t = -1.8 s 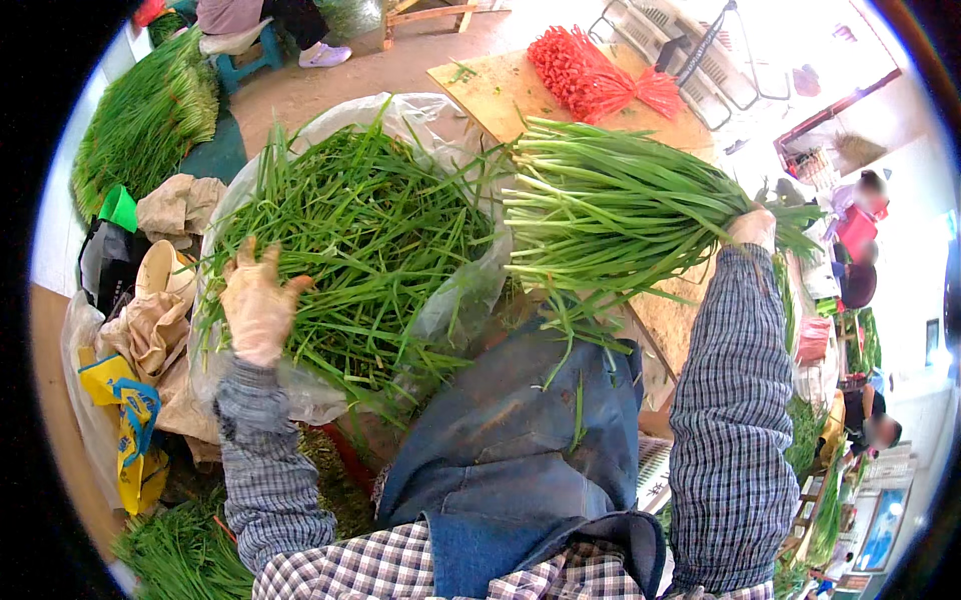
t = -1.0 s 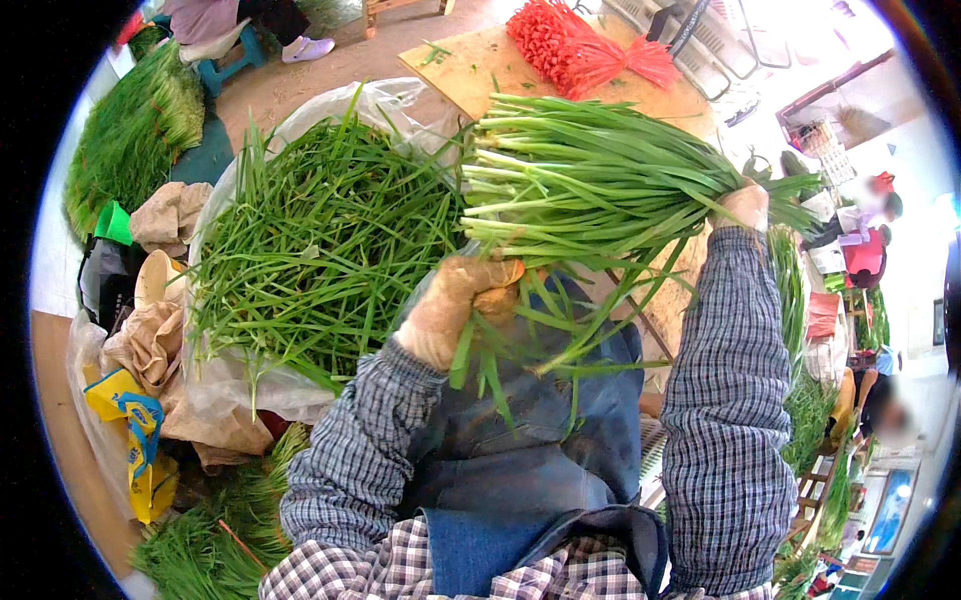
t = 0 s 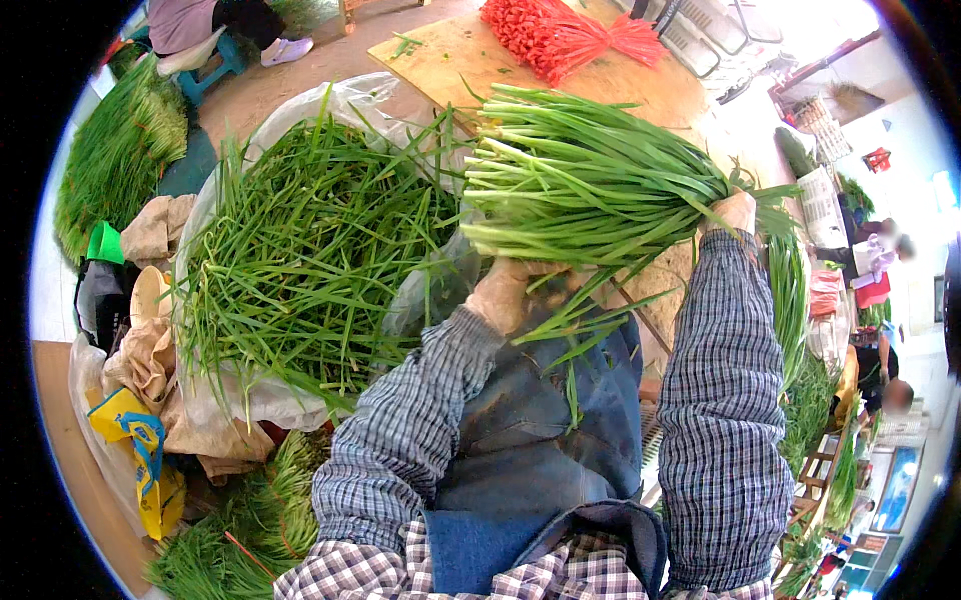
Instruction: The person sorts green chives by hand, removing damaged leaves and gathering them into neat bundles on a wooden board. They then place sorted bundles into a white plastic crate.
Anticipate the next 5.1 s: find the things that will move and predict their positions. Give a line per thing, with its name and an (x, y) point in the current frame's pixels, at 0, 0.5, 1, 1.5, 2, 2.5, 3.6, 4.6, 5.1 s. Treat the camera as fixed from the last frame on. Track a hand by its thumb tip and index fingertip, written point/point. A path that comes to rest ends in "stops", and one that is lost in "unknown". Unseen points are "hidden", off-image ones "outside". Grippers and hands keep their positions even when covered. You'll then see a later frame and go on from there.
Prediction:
large bunch of green chives: (601, 180) (603, 189) (606, 188) (611, 190) (605, 192) (605, 196) (602, 197) (625, 194) (634, 209)
left hand: (553, 267)/(559, 249) (357, 320)/(329, 250) (563, 310)/(596, 272) (445, 283)/(441, 249) (314, 262)/(309, 263) (498, 233)/(493, 216) (442, 305)/(440, 303) (549, 236)/(512, 222) (396, 251)/(383, 236)
right hand: (712, 197)/(715, 190) (720, 202)/(723, 196) (712, 205)/(719, 197) (730, 183)/(733, 176) (740, 184)/(731, 173) (729, 185)/(723, 176) (728, 190)/(731, 179) (752, 182)/(738, 171) (768, 193)/(753, 177)

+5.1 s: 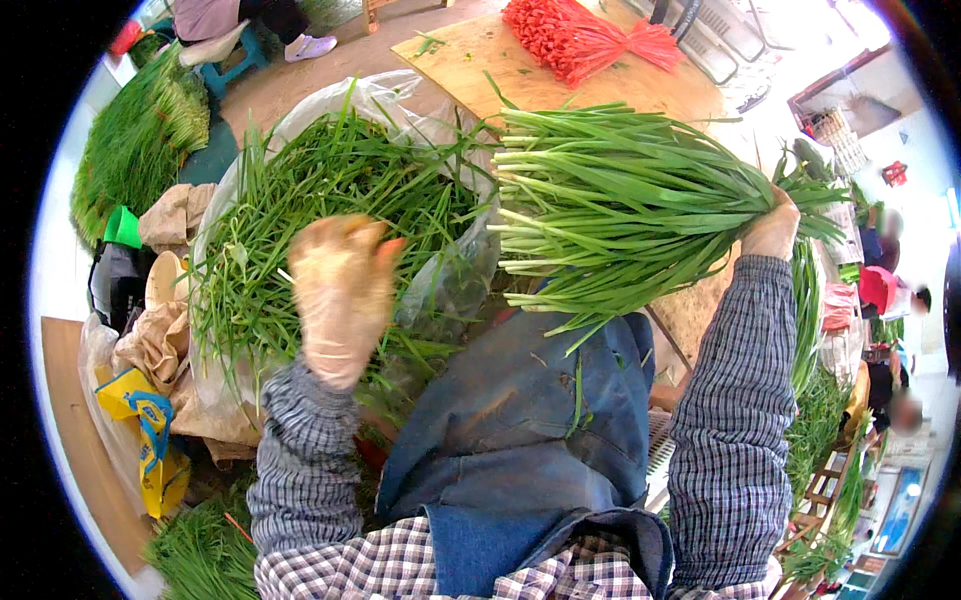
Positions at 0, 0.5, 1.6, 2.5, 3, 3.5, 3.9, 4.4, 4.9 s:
large bunch of green chives: (638, 207) (646, 206) (734, 185) (712, 209) (728, 203) (732, 221) (730, 223) (722, 229) (749, 231)
left hand: (395, 243)/(383, 229) (592, 276)/(587, 239) (508, 236)/(523, 222) (488, 225)/(514, 204) (303, 266)/(296, 267) (564, 253)/(573, 234) (576, 257)/(596, 207) (581, 262)/(596, 243) (414, 257)/(428, 264)
right hand: (774, 190)/(758, 175) (806, 176)/(789, 156) (911, 156)/(903, 132) (889, 153)/(873, 124) (895, 170)/(883, 145) (888, 153)/(870, 124) (884, 155)/(869, 128) (878, 146)/(861, 124) (900, 188)/(891, 161)

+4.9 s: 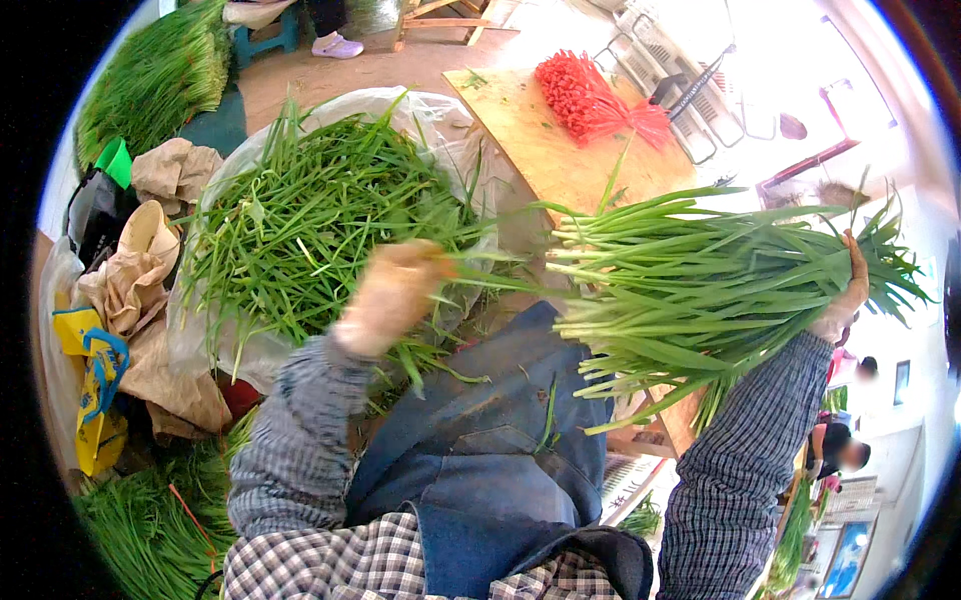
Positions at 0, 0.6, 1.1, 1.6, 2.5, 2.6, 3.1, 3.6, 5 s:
large bunch of green chives: (718, 288) (711, 294) (702, 304) (707, 303) (714, 303) (710, 296) (706, 288) (712, 301) (704, 299)
left hand: (443, 259)/(450, 271) (605, 241)/(584, 217) (465, 241)/(462, 241) (551, 274)/(557, 237) (453, 256)/(457, 225) (542, 315)/(559, 284) (561, 339)/(584, 306) (567, 342)/(582, 326) (587, 349)/(607, 322)
right hand: (850, 251)/(844, 231) (842, 233)/(834, 208) (845, 251)/(839, 225) (850, 246)/(843, 223) (839, 253)/(831, 235) (835, 253)/(830, 234) (829, 250)/(824, 226) (825, 253)/(823, 229) (832, 249)/(827, 222)

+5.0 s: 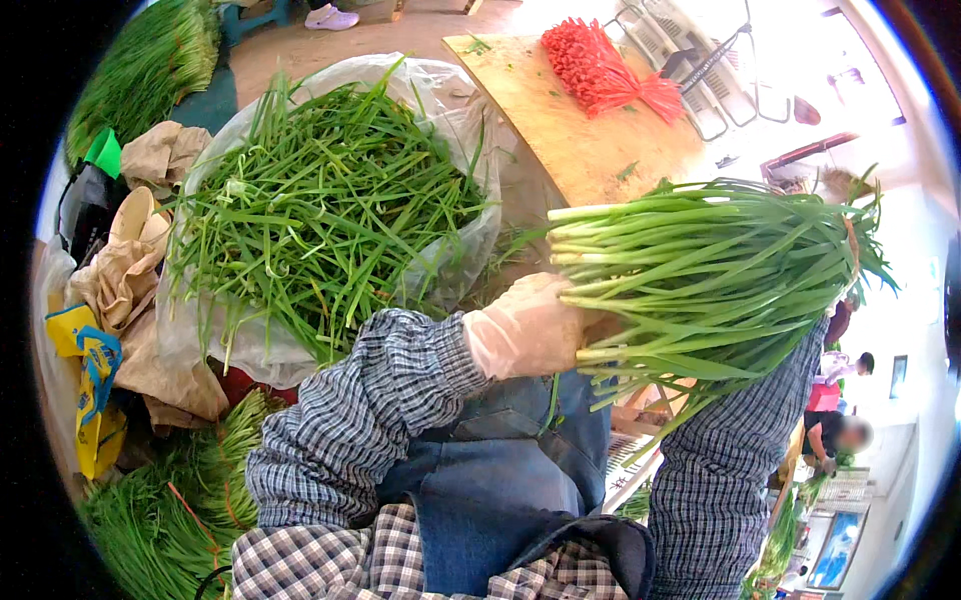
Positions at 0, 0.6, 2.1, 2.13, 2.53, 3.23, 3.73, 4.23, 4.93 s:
large bunch of green chives: (713, 282) (719, 262) (711, 259) (711, 259) (722, 255) (751, 269) (745, 313) (746, 355) (734, 388)
left hand: (597, 330)/(618, 303) (553, 309)/(566, 303) (631, 279)/(646, 271) (628, 280)/(643, 271) (423, 251)/(436, 256) (627, 321)/(641, 303) (590, 323)/(591, 312) (575, 356)/(618, 332) (598, 395)/(601, 370)
right hand: (844, 245)/(841, 217) (832, 239)/(829, 220) (837, 234)/(832, 218) (837, 234)/(832, 218) (841, 249)/(836, 233) (857, 254)/(851, 239) (873, 274)/(868, 256) (891, 353)/(894, 328) (885, 406)/(882, 402)

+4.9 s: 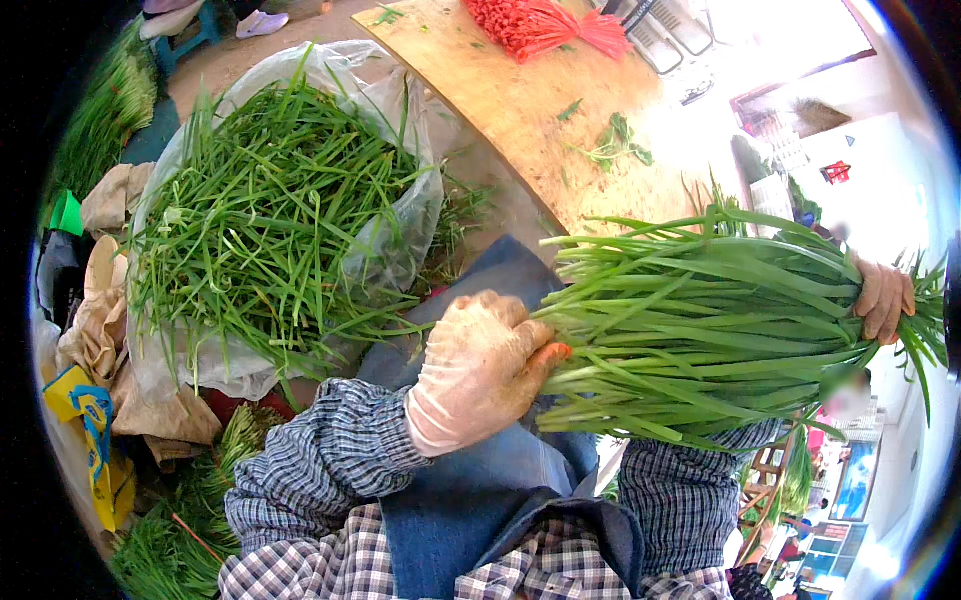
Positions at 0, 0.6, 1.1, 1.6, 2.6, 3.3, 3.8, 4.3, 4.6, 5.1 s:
large bunch of green chives: (718, 330) (716, 332) (709, 329) (719, 344) (701, 369) (703, 361) (708, 383) (709, 385) (708, 387) (698, 379)
left hand: (553, 359)/(551, 330) (599, 335)/(591, 337) (570, 318)/(573, 323) (248, 247)/(242, 232) (525, 357)/(543, 318) (452, 305)/(447, 293) (554, 356)/(550, 313) (588, 292)/(592, 307) (586, 297)/(590, 310) (629, 241)/(633, 226)
right hand: (892, 343)/(888, 339) (890, 363)/(897, 337) (857, 355)/(880, 328) (893, 368)/(904, 363) (893, 415)/(894, 421) (894, 418)/(898, 422) (901, 425)/(899, 438) (904, 429)/(895, 446) (904, 435)/(894, 452) (933, 374)/(924, 397)

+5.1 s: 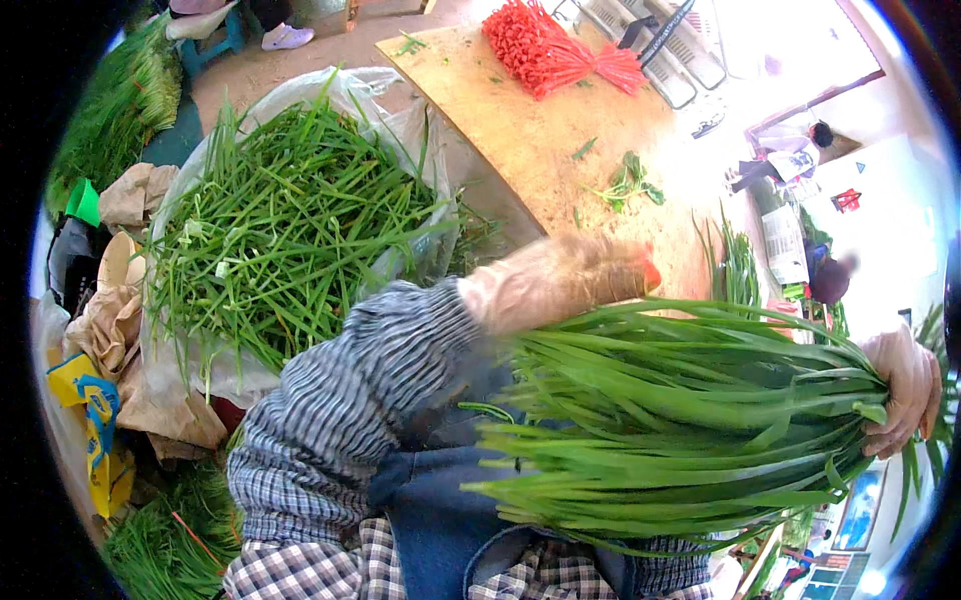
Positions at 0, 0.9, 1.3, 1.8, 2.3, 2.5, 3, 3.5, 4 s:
large bunch of green chives: (698, 420) (699, 373) (699, 316) (622, 278) (648, 272) (640, 274) (630, 266) (656, 268) (656, 268)
broad-leaved weed sprig: (629, 183) (428, 139) hidden hidden hidden hidden hidden hidden hidden
left hand: (636, 291)/(643, 273) (383, 210)/(383, 207) (592, 236)/(606, 254) (588, 287)/(575, 255) (556, 274)/(550, 234) (560, 298)/(583, 284) (400, 322)/(412, 313) (561, 322)/(589, 305) (625, 351)/(630, 331)
right hand: (929, 414)/(918, 437) (853, 349)/(861, 329) (854, 277)/(860, 244) (721, 214)/(712, 208) (637, 237)/(647, 184) (629, 253)/(633, 207) (611, 257)/(607, 228) (726, 361)/(714, 347) (637, 372)/(612, 352)

